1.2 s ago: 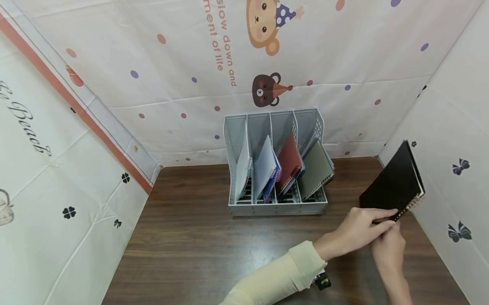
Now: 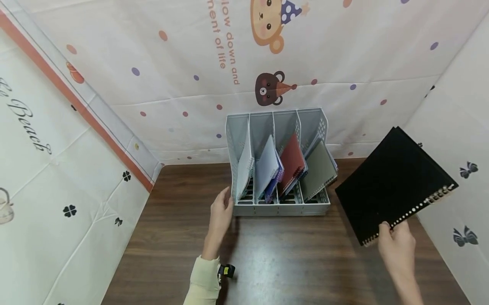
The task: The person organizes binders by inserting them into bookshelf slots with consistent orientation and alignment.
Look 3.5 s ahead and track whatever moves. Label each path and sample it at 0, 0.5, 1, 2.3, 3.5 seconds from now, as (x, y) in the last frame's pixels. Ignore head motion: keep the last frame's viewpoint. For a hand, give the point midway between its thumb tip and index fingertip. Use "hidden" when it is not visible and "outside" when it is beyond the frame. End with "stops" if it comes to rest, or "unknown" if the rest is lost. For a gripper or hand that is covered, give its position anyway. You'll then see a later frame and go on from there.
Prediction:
black spiral notebook: (393, 186) (400, 186) (381, 191) (355, 176) (313, 150)
right hand: (393, 220) (400, 221) (391, 230) (361, 212) (310, 183)

